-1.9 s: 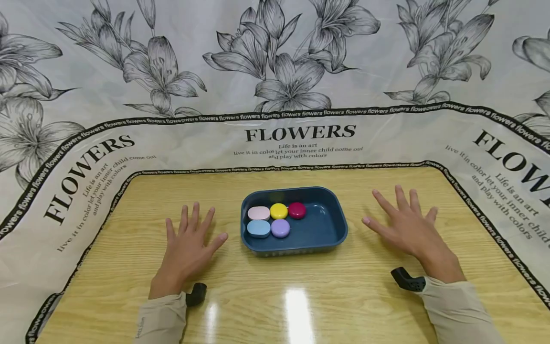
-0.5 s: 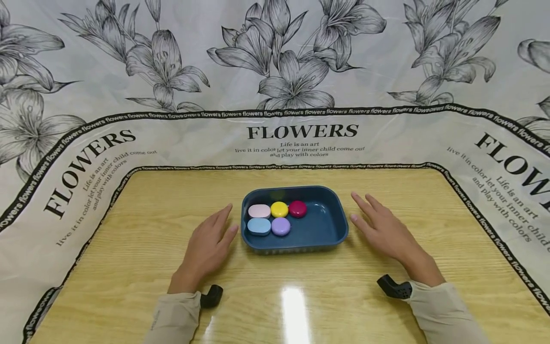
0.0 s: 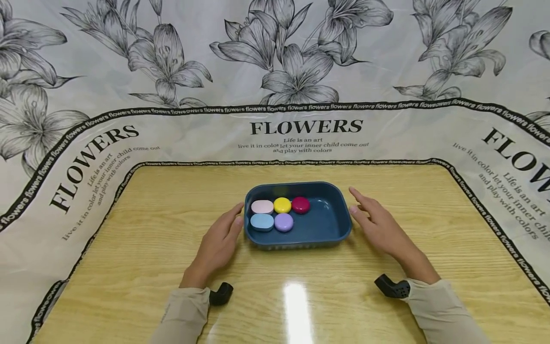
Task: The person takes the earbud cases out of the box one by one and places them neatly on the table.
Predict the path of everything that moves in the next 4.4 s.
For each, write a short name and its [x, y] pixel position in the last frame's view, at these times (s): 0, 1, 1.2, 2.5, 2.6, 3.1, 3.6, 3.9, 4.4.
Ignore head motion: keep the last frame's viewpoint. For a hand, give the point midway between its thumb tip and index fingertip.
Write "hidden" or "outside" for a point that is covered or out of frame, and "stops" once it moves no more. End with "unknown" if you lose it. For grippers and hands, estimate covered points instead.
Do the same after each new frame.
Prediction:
left hand: [250, 210] [262, 215] stops
right hand: [359, 198] [344, 181] [341, 181] [308, 202] [307, 203] [303, 204] [304, 206] [306, 209] [308, 212]

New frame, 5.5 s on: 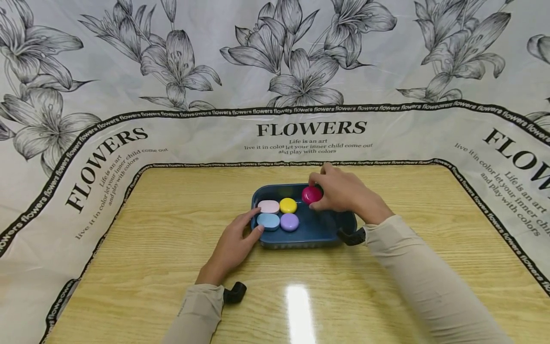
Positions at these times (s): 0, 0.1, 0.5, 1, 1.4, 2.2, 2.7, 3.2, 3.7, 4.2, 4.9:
round magenta earbud case: [312, 195] [314, 194] [322, 190] [332, 189] [343, 189] [366, 191] [376, 196] [377, 200] [375, 202] stops
right hand: [318, 196] [320, 195] [329, 192] [338, 191] [350, 191] [373, 194] [383, 197] [383, 201] [381, 205] [380, 206] [379, 201]

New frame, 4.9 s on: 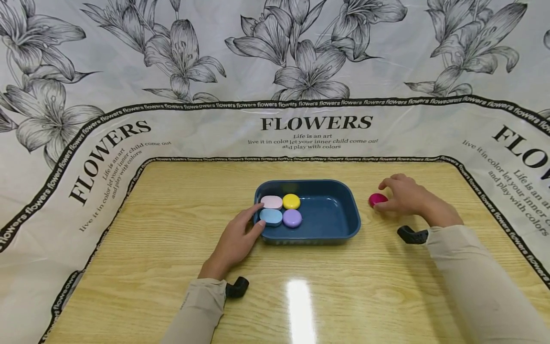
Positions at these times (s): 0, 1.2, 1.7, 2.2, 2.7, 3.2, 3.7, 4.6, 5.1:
right hand: [384, 198] [354, 184] [339, 186] [316, 196] [305, 207] [298, 214] stops

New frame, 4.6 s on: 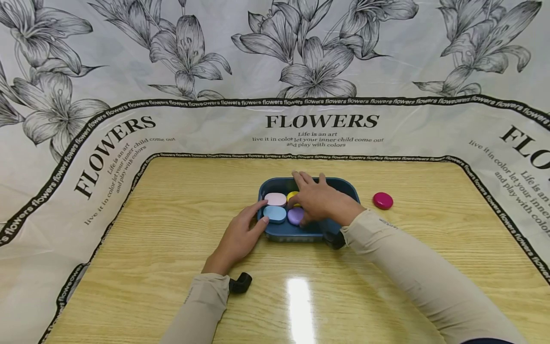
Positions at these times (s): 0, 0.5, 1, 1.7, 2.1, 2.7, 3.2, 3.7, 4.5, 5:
round lavender earbud case: [296, 216] [295, 215] [296, 212] [304, 201] [313, 193] [323, 187] [335, 185] [350, 185] [372, 189] [390, 187]
right hand: [302, 216] [301, 214] [302, 212] [311, 203] [319, 195] [330, 190] [341, 187] [357, 188] [377, 191] [396, 188]

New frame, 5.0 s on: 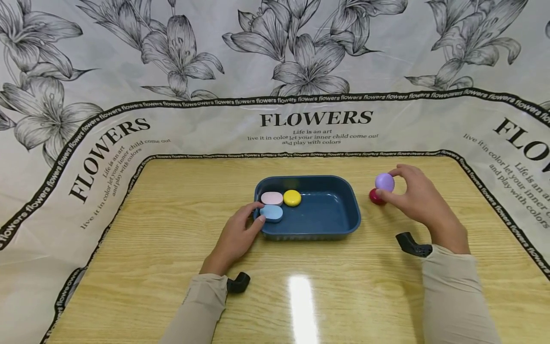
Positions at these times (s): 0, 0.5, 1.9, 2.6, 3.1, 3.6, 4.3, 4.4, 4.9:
round lavender earbud case: [385, 183] [398, 184] [405, 194] stops
right hand: [391, 184] [404, 185] [410, 194] [411, 192] [411, 191] [411, 189] [409, 183] [408, 183] [400, 179]

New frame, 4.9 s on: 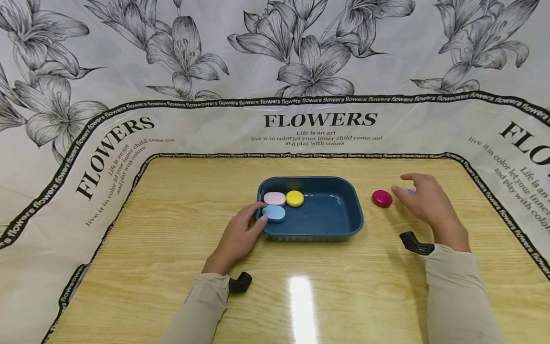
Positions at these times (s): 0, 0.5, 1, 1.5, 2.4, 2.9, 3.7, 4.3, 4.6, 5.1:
right hand: [403, 182] [397, 181] [389, 183] [383, 184] [369, 185] [367, 186] [344, 180] [315, 184] [301, 191] [287, 199]

